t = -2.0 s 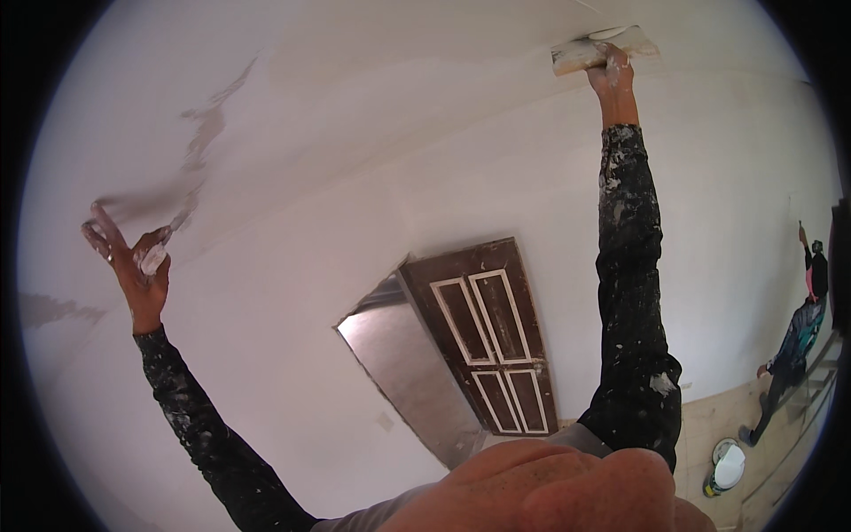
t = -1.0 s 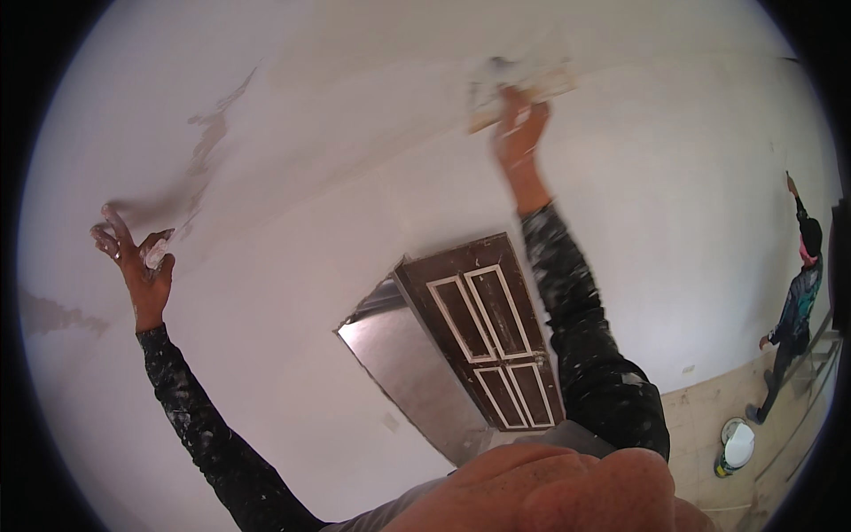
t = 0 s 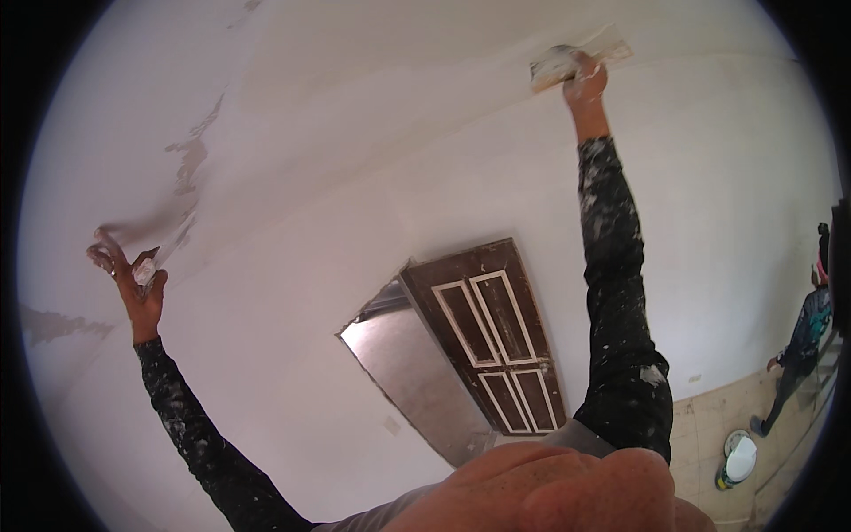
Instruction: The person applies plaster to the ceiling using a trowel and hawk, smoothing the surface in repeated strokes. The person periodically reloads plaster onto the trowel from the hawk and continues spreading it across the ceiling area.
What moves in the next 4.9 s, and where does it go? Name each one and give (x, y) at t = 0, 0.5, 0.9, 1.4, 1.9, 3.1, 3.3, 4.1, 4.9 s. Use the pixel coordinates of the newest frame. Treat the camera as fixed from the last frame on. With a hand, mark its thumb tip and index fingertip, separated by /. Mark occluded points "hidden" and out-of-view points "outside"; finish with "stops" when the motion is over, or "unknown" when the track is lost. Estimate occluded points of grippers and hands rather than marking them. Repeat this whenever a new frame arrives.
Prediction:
wide metal plastering spatula: (576, 60) (372, 27) (402, 142) (426, 79) (508, 70) (531, 86) (533, 60) (417, 166) (362, 84)
wide metal plastering spatula: (150, 266) (156, 269) (152, 274) (153, 277) (162, 266) (175, 273) (179, 269) (175, 277) (177, 281)
left hand: (155, 271)/(126, 231) (160, 278)/(131, 230) (156, 279)/(132, 234) (162, 281)/(146, 242) (166, 275)/(127, 230) (159, 276)/(164, 268) (164, 268)/(167, 266) (161, 277)/(164, 272) (163, 290)/(165, 282)
right hand: (569, 57)/(569, 47) (321, 10)/outside (368, 152)/(378, 120) (397, 102)/(430, 77) (492, 70)/(497, 57) (533, 73)/(534, 66) (549, 51)/(539, 39) (388, 172)/(394, 141) (380, 42)/(390, 24)

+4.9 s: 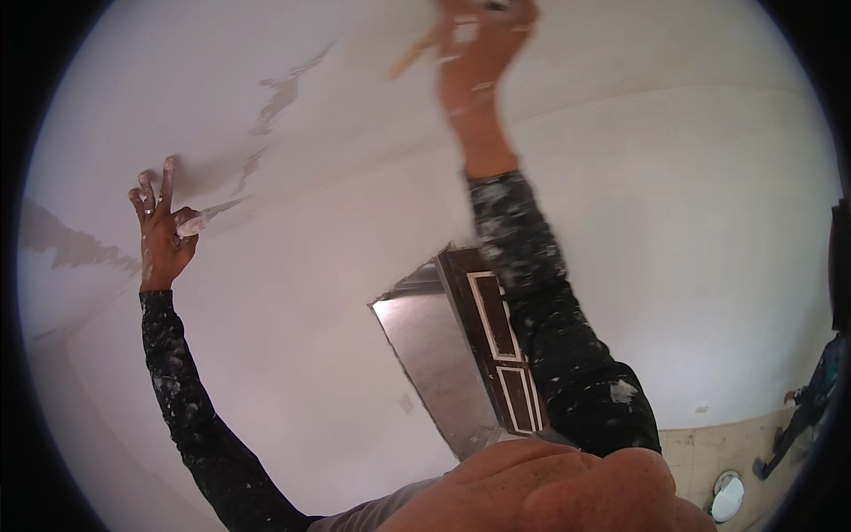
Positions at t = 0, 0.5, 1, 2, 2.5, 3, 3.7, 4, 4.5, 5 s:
wide metal plastering spatula: (439, 29) (404, 201) (406, 253) outside (450, 406) (416, 398) (491, 411) (437, 368) (371, 302) (423, 150)
wide metal plastering spatula: (205, 218) (310, 297) (349, 308) (328, 333) (337, 404) (320, 448) (351, 401) (319, 359) (325, 315) (233, 268)
left hand: (188, 225)/(191, 217) (282, 303)/(291, 284) (310, 309)/(334, 292) (302, 323)/(319, 304) (315, 400)/(326, 388) (299, 450)/(308, 439) (343, 414)/(347, 400) (342, 389)/(342, 383) (332, 313)/(333, 298) (222, 264)/(222, 249)
right hand: outside (390, 222)/(368, 182) (423, 277)/(391, 266) outside (458, 381)/(452, 383) (429, 379)/(420, 382) (504, 397)/(492, 398) (456, 354)/(437, 357) (380, 271)/(363, 277) (418, 175)/(430, 156)

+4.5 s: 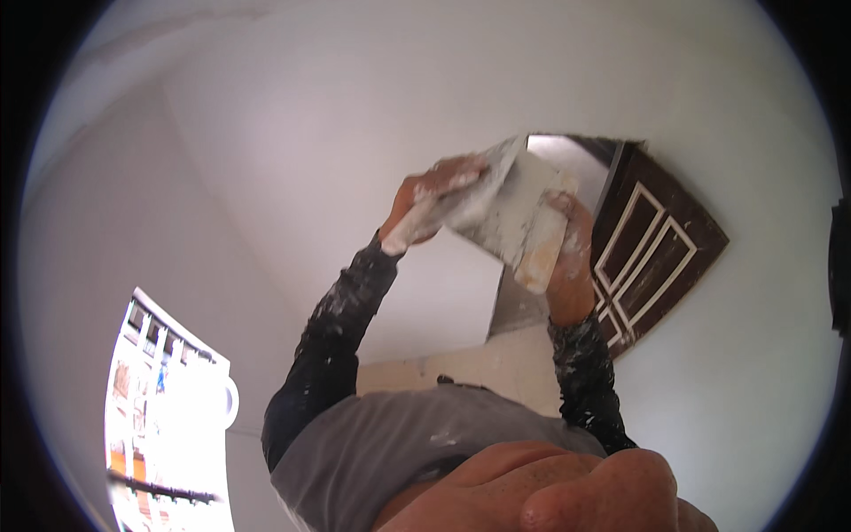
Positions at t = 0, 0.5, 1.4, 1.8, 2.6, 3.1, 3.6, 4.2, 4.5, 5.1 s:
wide metal plastering spatula: (521, 219) (711, 89) outside hidden outside hidden hidden hidden outside hidden
wide metal plastering spatula: (455, 197) (353, 79) (238, 24) (228, 32) (224, 27) (237, 26) (220, 102) (263, 292) (298, 262) (278, 278)
left hand: (464, 203)/(477, 179) (338, 71)/(345, 51) (200, 20)/(213, 14) (182, 34)/(205, 19) (179, 32)/(202, 18) (193, 32)/(215, 14) (200, 111)/(209, 76) (244, 311)/(251, 304) (276, 278)/(285, 272) (256, 291)/(264, 287)
right hand: (559, 192)/(533, 178) (685, 109)/(715, 104) outside unknown

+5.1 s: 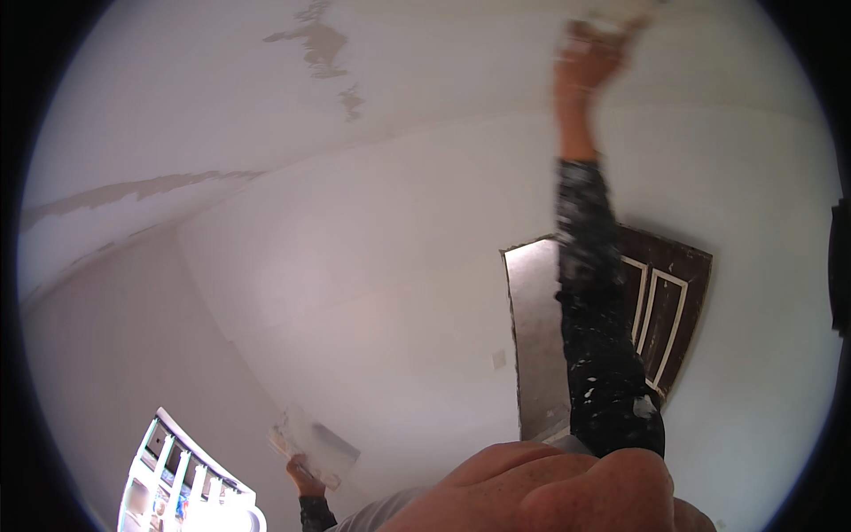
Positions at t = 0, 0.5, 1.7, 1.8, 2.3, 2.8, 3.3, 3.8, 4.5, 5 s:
wide metal plastering spatula: (618, 16) (662, 76) (617, 26) (409, 17) (367, 362) (429, 337) (409, 346) hidden (375, 144) hidden
wide metal plastering spatula: (314, 447) (311, 437) (320, 414) (333, 403) (338, 366) (322, 357) (365, 358) (294, 173) (298, 187) (295, 190)
left hand: (296, 459)/(303, 456) (296, 446)/(301, 440) (306, 436)/(307, 430) (313, 420)/(318, 412) (338, 372)/(347, 348) (299, 372)/(310, 358) (363, 376)/(360, 353) (277, 171)/(276, 170) (269, 194)/(277, 188) (261, 194)/(269, 193)
right hand: (566, 24)/(603, 15) (648, 67)/(650, 57) (567, 21)/outside (371, 65)/outside (393, 365)/(364, 364) (448, 339)/(421, 330) (429, 320)/(411, 317) unknown

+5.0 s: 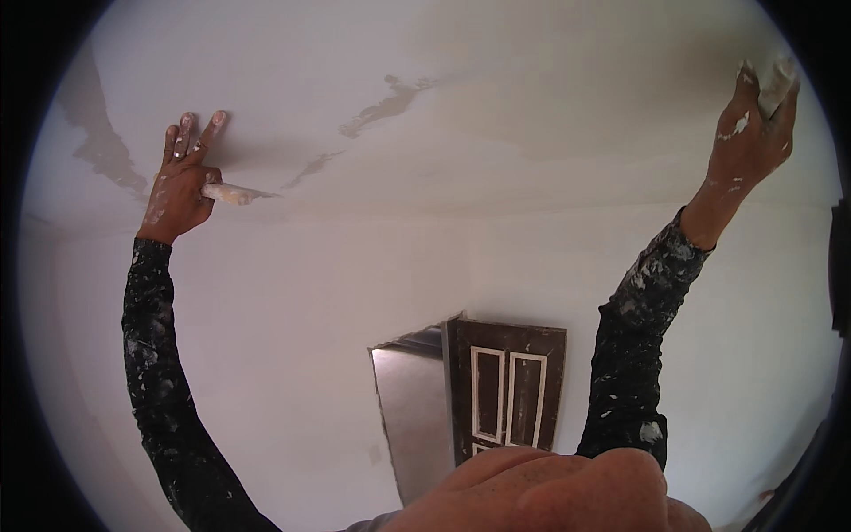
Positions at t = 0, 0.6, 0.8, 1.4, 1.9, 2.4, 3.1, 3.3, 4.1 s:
wide metal plastering spatula: (775, 82) (455, 179) (697, 93) hidden (429, 127) (754, 145) (621, 145) hidden hidden
left hand: (201, 183)/(209, 186) (200, 184)/(211, 186) (196, 187)/(203, 191) (203, 179)/(209, 186) (208, 182)/(218, 180) (199, 185)/(208, 190) (202, 178)/(210, 185) (201, 181)/(209, 189) (194, 171)/(225, 123)
right hand: (732, 68)/(731, 57) (442, 211)/(422, 172) (671, 103)/(656, 32) unknown

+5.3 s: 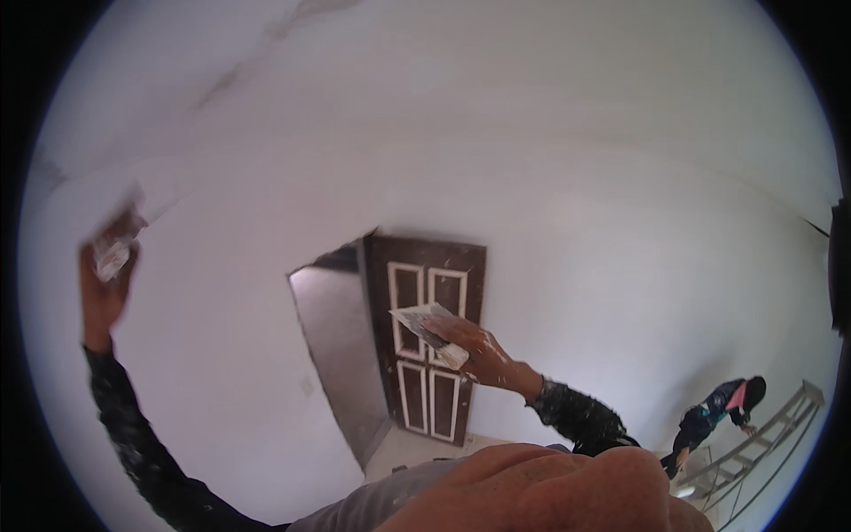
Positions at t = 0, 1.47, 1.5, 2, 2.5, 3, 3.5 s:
wide metal plastering spatula: (432, 332) (421, 407) (425, 404) (434, 405) (478, 391) (486, 374) (478, 374)
wide metal plastering spatula: (122, 242) (363, 428) (363, 426) (370, 423) (418, 399) (427, 386) (416, 384)
left hand: (132, 251)/(122, 224) (351, 436)/(357, 429) (354, 435)/(358, 430) (363, 429)/(363, 431) (356, 418)/(365, 409) (476, 381)/(506, 350) (425, 395)/(458, 343)
right hand: (443, 359)/(430, 322) (415, 421)/(400, 422) (415, 422)/(399, 422) (421, 435)/(415, 425) (462, 413)/(455, 411) (471, 395)/(462, 393) (464, 392)/(456, 389)

